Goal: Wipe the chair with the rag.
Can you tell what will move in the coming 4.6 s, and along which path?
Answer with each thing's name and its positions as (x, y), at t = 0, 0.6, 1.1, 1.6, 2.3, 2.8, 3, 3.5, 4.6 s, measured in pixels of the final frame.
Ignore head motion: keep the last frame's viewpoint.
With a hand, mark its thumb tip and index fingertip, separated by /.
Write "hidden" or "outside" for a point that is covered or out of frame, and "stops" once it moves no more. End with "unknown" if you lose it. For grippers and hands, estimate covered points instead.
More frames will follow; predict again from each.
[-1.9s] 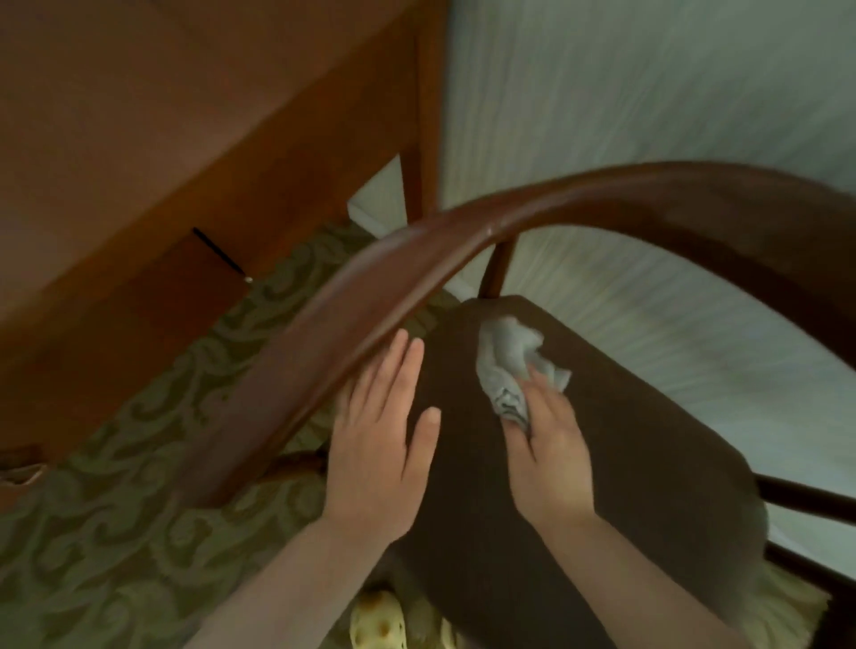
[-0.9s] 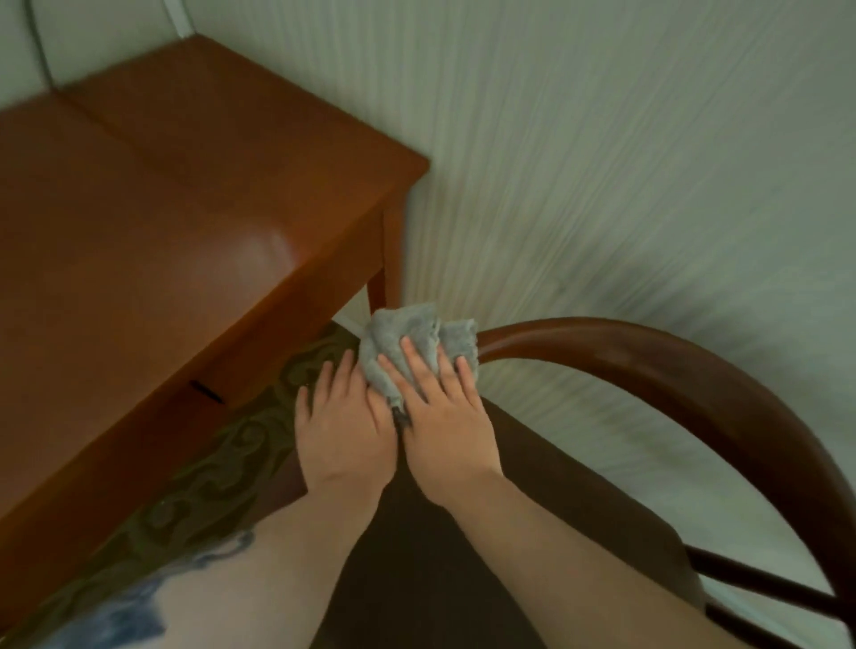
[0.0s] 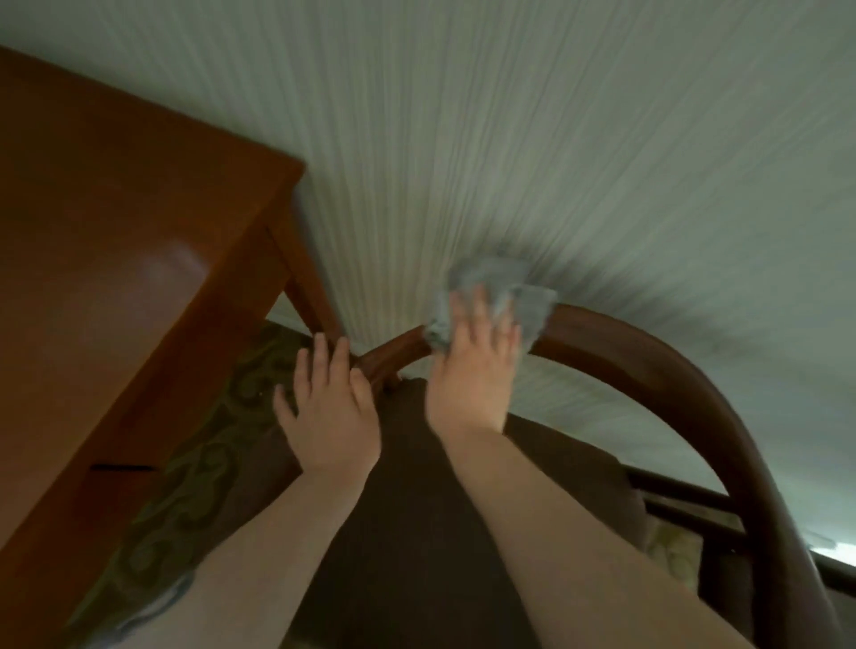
gray cleaning rag: (491, 305) (648, 333) outside outside hidden hidden hidden hidden outside
left hand: (353, 366)/(336, 336) (544, 325)/(541, 282) (810, 465)/(816, 412) outside unknown
right hand: (442, 340)/(454, 281) (601, 352)/(632, 296) outside outside unknown

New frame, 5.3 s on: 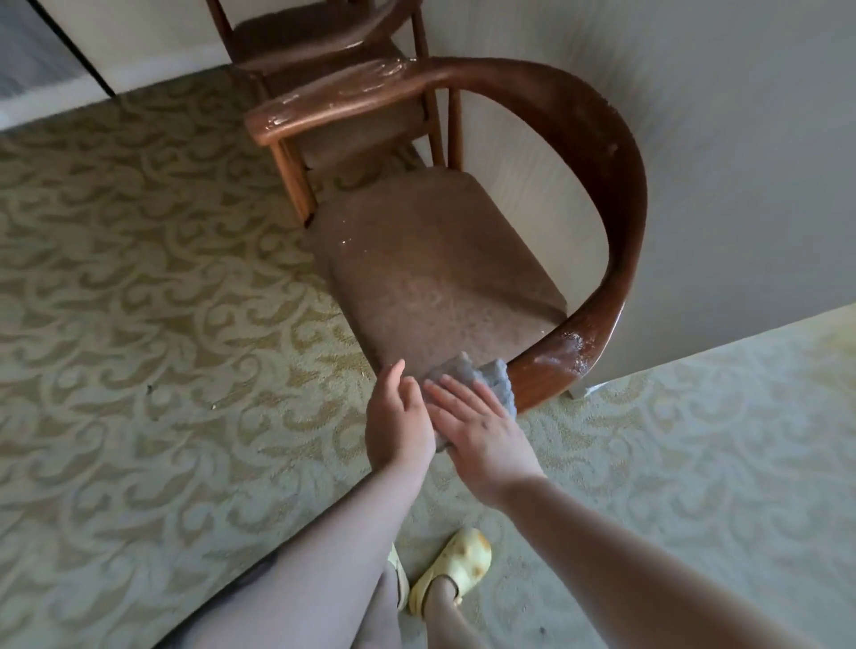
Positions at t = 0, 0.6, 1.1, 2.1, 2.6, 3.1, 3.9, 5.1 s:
gray cleaning rag: (468, 393) (552, 369) (565, 353) (605, 293) (607, 309) (593, 338) (579, 346) (596, 299)
left hand: (400, 376)/(400, 356) (461, 361)/(462, 355) (497, 361)/(497, 368) (503, 352)/(499, 372) (504, 349)/(498, 370) (504, 352)/(497, 370) (502, 350)/(500, 367) (490, 349)/(492, 376)
right hand: (448, 435)/(420, 392) (523, 409)/(512, 359) (538, 400)/(526, 350) (591, 330)/(571, 298) (604, 359)/(585, 318) (580, 388)/(561, 338) (565, 396)/(544, 345) (583, 342)/(560, 308)

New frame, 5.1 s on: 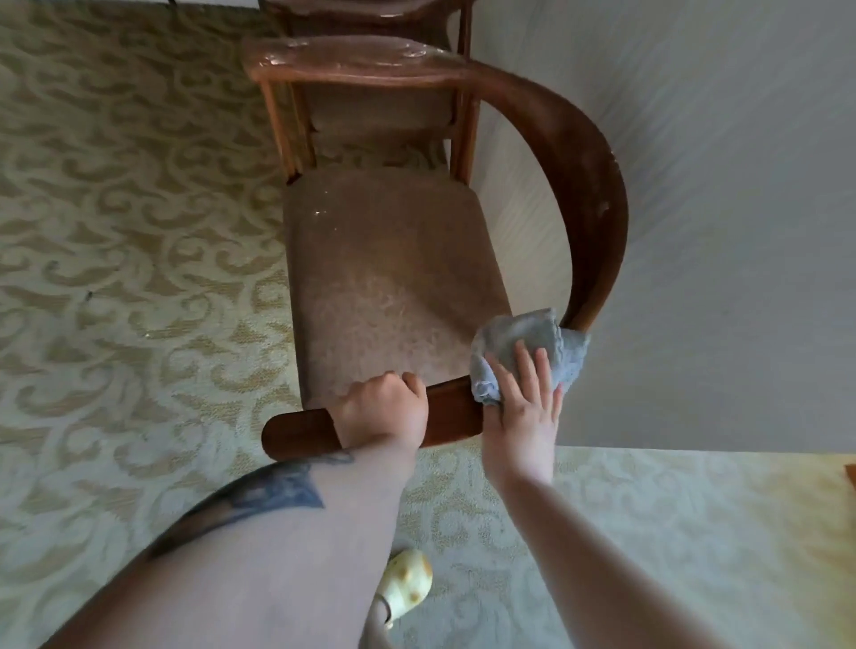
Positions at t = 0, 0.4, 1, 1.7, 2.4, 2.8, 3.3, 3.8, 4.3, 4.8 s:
gray cleaning rag: (527, 355) (542, 370) (581, 318) (583, 304) (603, 234) (605, 177) (591, 124) (595, 148) (606, 181) (623, 194)
left hand: (399, 369)/(395, 399) (444, 359)/(445, 384) (446, 361)/(444, 382) (437, 364)/(437, 372) (558, 323)/(560, 318) (597, 270)/(591, 282) (605, 257)/(583, 268) (605, 262)/(586, 276) (601, 267)/(590, 286) (596, 272)/(588, 290)
right hand: (499, 396)/(489, 351) (518, 419)/(508, 363) (533, 345)/(554, 304) (536, 338)/(558, 295) (576, 278)/(607, 218) (599, 210)/(621, 154) (590, 132)/(592, 122) (587, 172)/(579, 144) (594, 201)/(582, 190) (608, 211)/(598, 189)

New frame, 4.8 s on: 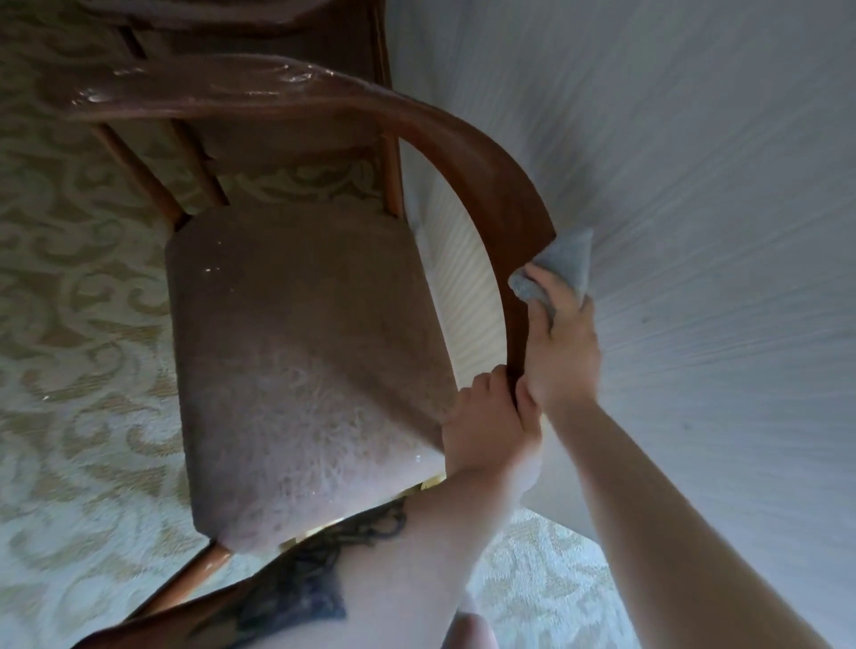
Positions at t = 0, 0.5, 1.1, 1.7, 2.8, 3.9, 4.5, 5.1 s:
gray cleaning rag: (556, 273) (548, 323) (285, 559) (279, 535) (247, 399) (287, 276) (198, 237) (218, 231)
left hand: (525, 379)/(521, 385) (349, 509)/(365, 496) (209, 556)/(226, 538) (220, 550)/(243, 533) (191, 349)/(215, 341) (196, 297)/(170, 260) (192, 298)/(168, 260) (212, 287)/(196, 249)
right hand: (539, 294)/(526, 264) (525, 351)/(516, 317) (289, 604)/(276, 528) (270, 574)/(276, 507) (249, 403)/(277, 358) (251, 287)/(280, 258) (173, 255)/(175, 224) (203, 264)/(194, 230)

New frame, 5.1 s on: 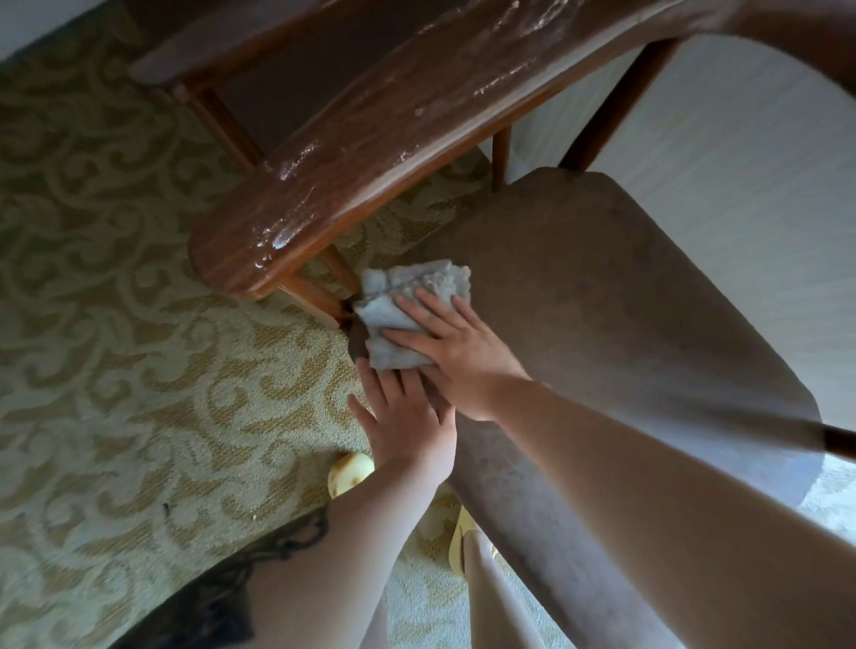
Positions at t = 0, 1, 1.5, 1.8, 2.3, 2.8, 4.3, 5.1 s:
gray cleaning rag: (411, 310) (752, 459) (647, 426) (727, 524) (742, 472) (457, 416) (440, 240) (734, 315)
left hand: (441, 383)/(391, 343) (592, 414)/(607, 354) (563, 421)/(583, 357) (548, 413)/(562, 351) (468, 382)/(451, 323) (392, 410)/(378, 341) (457, 333)/(396, 300) (527, 345)/(486, 291)
right hand: (418, 360)/(384, 324) (682, 469)/(718, 432) (603, 462)/(614, 413) (669, 544)/(700, 507) (670, 476)/(724, 452) (505, 462)/(453, 448) (428, 277)/(414, 251) (686, 344)/(714, 310)

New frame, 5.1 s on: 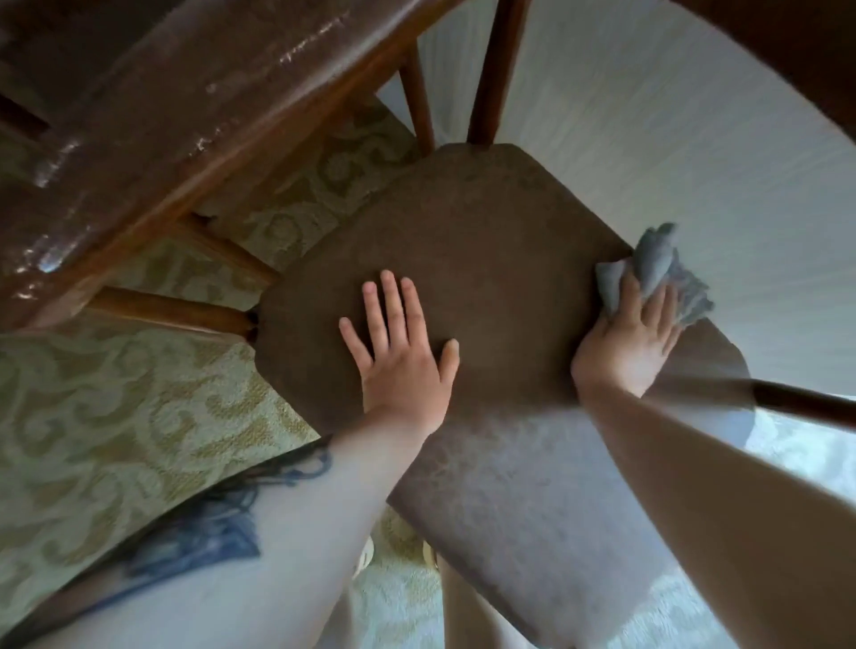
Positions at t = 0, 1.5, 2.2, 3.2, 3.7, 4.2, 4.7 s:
gray cleaning rag: (655, 281) (347, 354) (438, 330) (394, 399) (520, 470) (519, 379) (481, 290)
left hand: (447, 337)/(397, 284) (303, 363)/(281, 302) (294, 342)/(275, 283) (371, 358)/(360, 302) (445, 431)/(451, 364) (478, 404)/(478, 328) (449, 330)/(438, 257)
right hand: (612, 316)/(637, 277) (347, 438)/(314, 389) (422, 389)/(410, 337) (361, 476)/(350, 413) (483, 523)/(491, 474) (483, 436)/(481, 391) (465, 347)/(455, 302)

